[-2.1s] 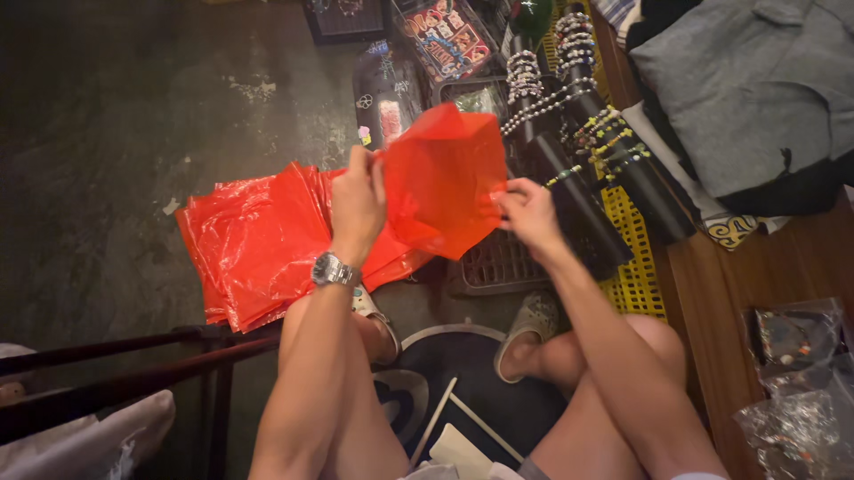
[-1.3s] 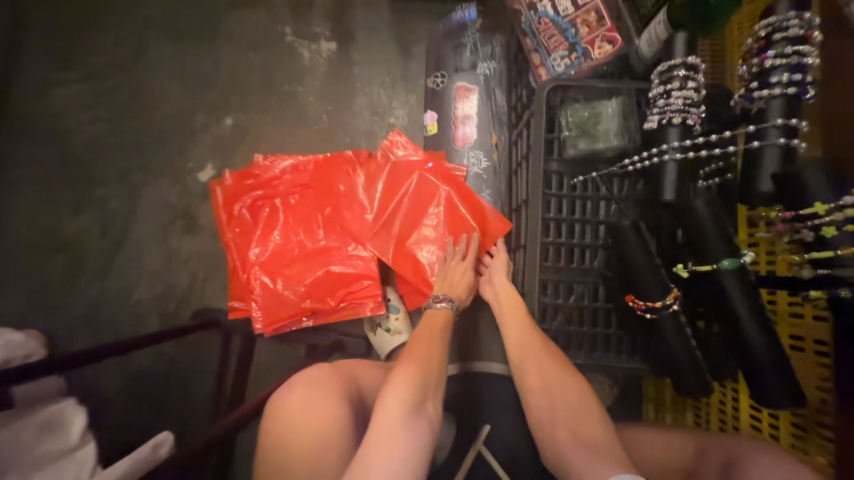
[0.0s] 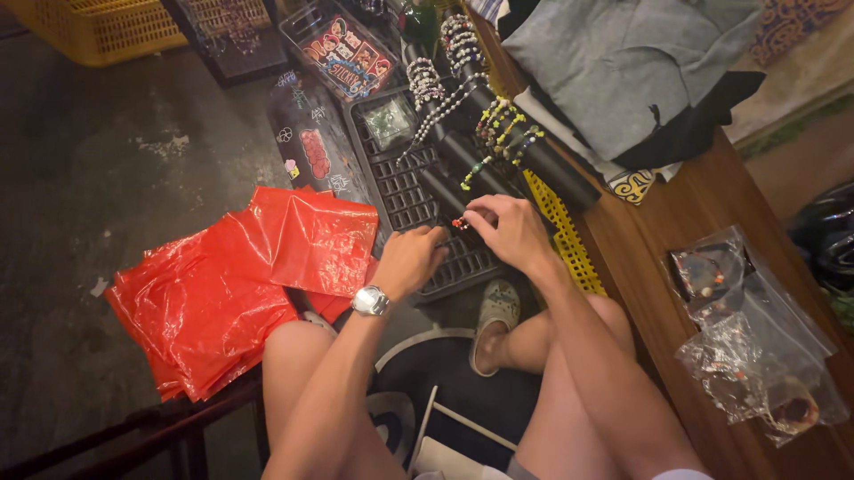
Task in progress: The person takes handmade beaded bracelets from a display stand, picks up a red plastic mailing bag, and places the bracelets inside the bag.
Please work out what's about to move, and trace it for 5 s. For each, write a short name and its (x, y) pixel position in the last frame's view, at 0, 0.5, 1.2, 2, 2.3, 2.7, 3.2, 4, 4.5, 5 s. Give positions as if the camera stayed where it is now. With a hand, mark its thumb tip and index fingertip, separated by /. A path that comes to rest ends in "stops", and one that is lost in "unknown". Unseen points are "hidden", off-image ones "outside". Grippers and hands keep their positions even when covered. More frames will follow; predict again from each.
green and yellow beaded bracelet: (476, 171) (463, 187) (442, 158) (385, 122) (363, 140) (380, 205) (387, 198) (382, 198) (375, 190) (389, 194)
left hand: (443, 253)/(440, 243) (470, 202)/(460, 186) (441, 165)/(440, 160) (380, 121)/(374, 112) (342, 130)/(348, 119) (345, 194)/(357, 181) (356, 188)/(370, 180) (375, 184)/(377, 186) (358, 170)/(364, 168) (379, 180)/(381, 171)
right hand: (469, 213)/(467, 209) (464, 163)/(467, 161) (461, 129)/(461, 135) (402, 115)/(398, 104) (391, 122)/(388, 113) (410, 195)/(400, 184) (417, 184)/(409, 181) (408, 180)/(405, 181) (402, 194)/(405, 179) (407, 185)/(406, 170)

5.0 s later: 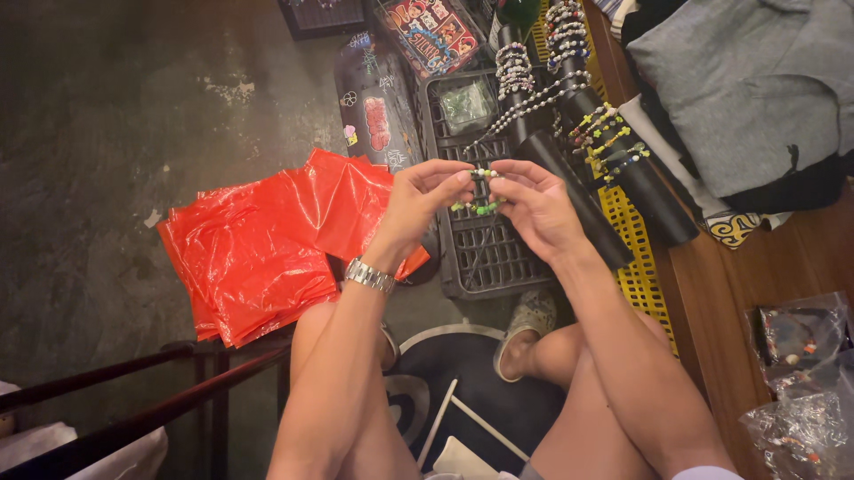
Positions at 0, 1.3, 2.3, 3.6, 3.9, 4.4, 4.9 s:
green and yellow beaded bracelet: (475, 191) (479, 199) (476, 209) (481, 193) (466, 180) stops
left hand: (471, 175)/(472, 165) (473, 177)/(475, 168) (483, 193)/(482, 174) (471, 175)/(475, 165) (448, 156)/(454, 151) (400, 143)/(471, 147) (391, 141)/(463, 139)
right hand: (494, 183)/(495, 167) (486, 181)/(488, 167) (487, 203)/(489, 181) (495, 187)/(492, 167) (488, 195)/(489, 169) (500, 174)/(503, 156) (514, 162)/(505, 153)

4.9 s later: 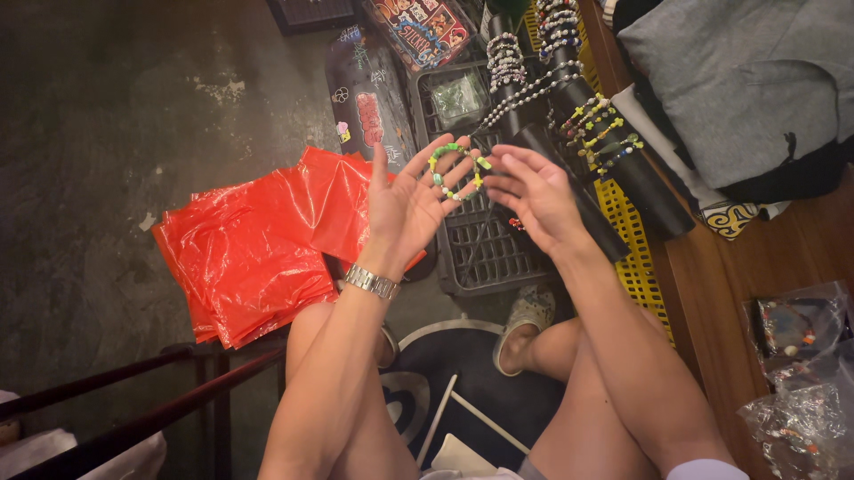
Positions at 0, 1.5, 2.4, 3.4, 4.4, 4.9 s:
green and yellow beaded bracelet: (458, 171) (462, 186) (468, 186) (485, 187) (466, 173) (481, 172)
left hand: (377, 140)/(451, 135) (462, 174)/(452, 171) (457, 170)/(450, 162) (414, 147)/(429, 145) (446, 164)/(460, 144) (462, 175)/(465, 152)
right hand: (505, 157)/(496, 148) (489, 168)/(485, 156) (490, 173)/(493, 153) (562, 139)/(473, 140) (496, 167)/(495, 162) (510, 153)/(497, 152)

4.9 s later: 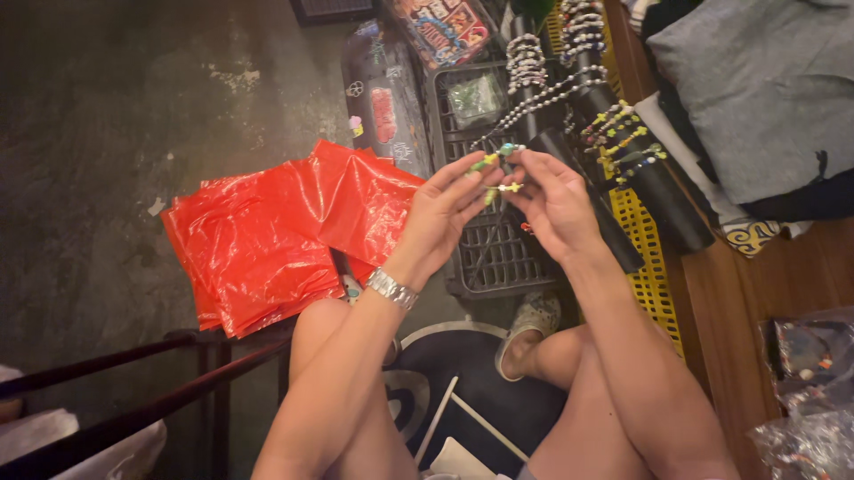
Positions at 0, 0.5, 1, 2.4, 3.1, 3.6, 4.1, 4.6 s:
red plastic mailing bag: (368, 203) (368, 203) (366, 195) (394, 230) (409, 221) (485, 272) (422, 252) (442, 285)
green and yellow beaded bracelet: (498, 173) (493, 174) (481, 181) (501, 192) (557, 183) (476, 214) hidden hidden
left hand: (478, 176)/(482, 153) (409, 147)/(414, 145) (422, 231)/(397, 212) (389, 181)/(374, 187) (372, 187)/(358, 182) (451, 222)/(443, 214) (489, 251)/(487, 241) (508, 278)/(504, 266)
right hand: (528, 156)/(515, 154) (523, 152)/(506, 151) (504, 157)/(487, 157) (524, 171)/(507, 169) (596, 168)/(569, 154) (494, 186)/(482, 186) (456, 203)/(445, 198) (432, 211)/(422, 208)

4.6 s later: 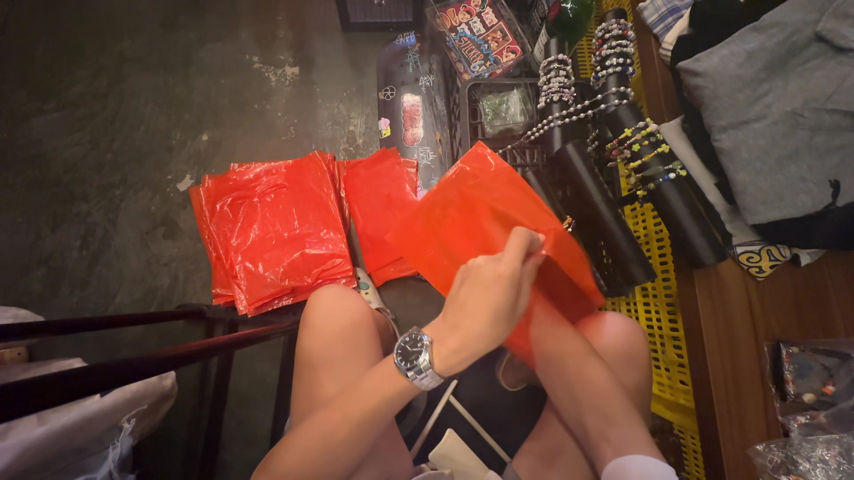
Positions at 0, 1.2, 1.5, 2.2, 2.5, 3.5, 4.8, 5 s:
red plastic mailing bag: (494, 240) (471, 114) (516, 136) (585, 140) (553, 156) (543, 177) (328, 201) (304, 215)
left hand: (537, 262)/(535, 250) (406, 109)/(376, 80) (404, 131)/(377, 108) (466, 171)/(467, 163) (454, 164)/(457, 142) (457, 159)/(451, 104) (272, 215)/(243, 199) (269, 237)/(248, 227)
right hand: (462, 204)/(451, 201) (496, 187)/(489, 180) (554, 177)/(547, 168) (661, 169)/(651, 141) (644, 169)/(633, 149) (626, 184)/(644, 131) (366, 196)/(373, 154) (344, 214)/(349, 176)

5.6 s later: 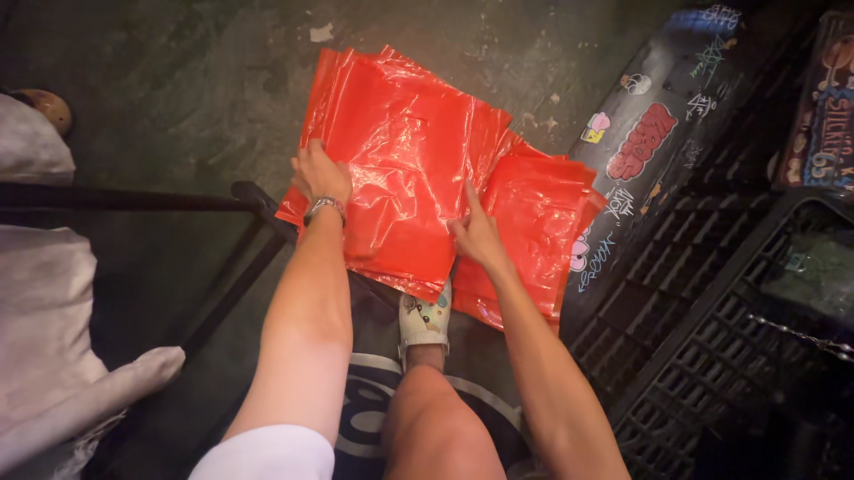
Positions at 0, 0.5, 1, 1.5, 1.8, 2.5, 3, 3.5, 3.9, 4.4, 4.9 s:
left hand: (339, 164)/(324, 147) (476, 173)/(471, 154) outside outside outside outside outside outside outside outside outside
right hand: (451, 222)/(465, 182) (559, 267)/(583, 222) outside outside outside outside outside outside outside outside outside

